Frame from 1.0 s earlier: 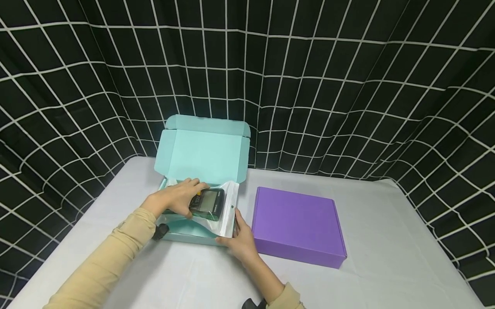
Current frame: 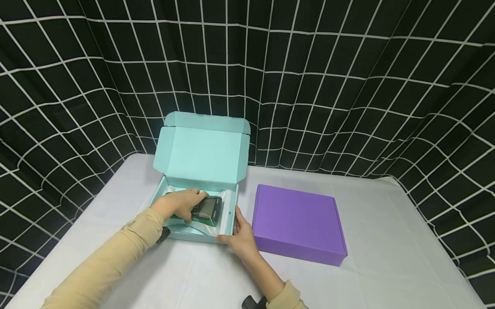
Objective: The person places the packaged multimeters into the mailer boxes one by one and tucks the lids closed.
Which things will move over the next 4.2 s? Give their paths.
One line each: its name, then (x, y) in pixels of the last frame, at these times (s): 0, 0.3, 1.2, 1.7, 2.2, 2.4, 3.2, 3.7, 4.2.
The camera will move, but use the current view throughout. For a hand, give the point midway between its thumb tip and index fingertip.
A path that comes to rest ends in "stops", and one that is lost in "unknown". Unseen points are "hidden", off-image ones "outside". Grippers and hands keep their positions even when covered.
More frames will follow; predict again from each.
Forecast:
teal mailer box: (200, 179) (200, 179) (200, 179) (200, 179) (200, 179) (197, 179) (193, 183) (187, 197) (188, 199)
left hand: (204, 211) (204, 212) (205, 211) (206, 203) (158, 148) (155, 147) unknown
right hand: (232, 222) (232, 221) (231, 220) (235, 215) (266, 173) (261, 169) (252, 175) (249, 180) (253, 170)

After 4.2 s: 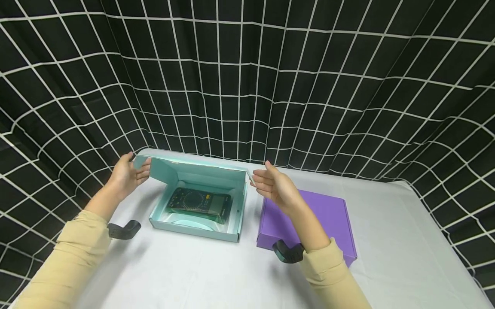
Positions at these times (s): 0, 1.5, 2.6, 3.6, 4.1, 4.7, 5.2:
teal mailer box: (199, 195) (198, 204) (198, 206) (198, 209) stops
left hand: (148, 157) (154, 189) (146, 212) (150, 226) (152, 230) (151, 228) (155, 221)
right hand: (264, 169) (250, 202) (245, 231) (241, 240) (242, 240) (242, 238) (242, 231)

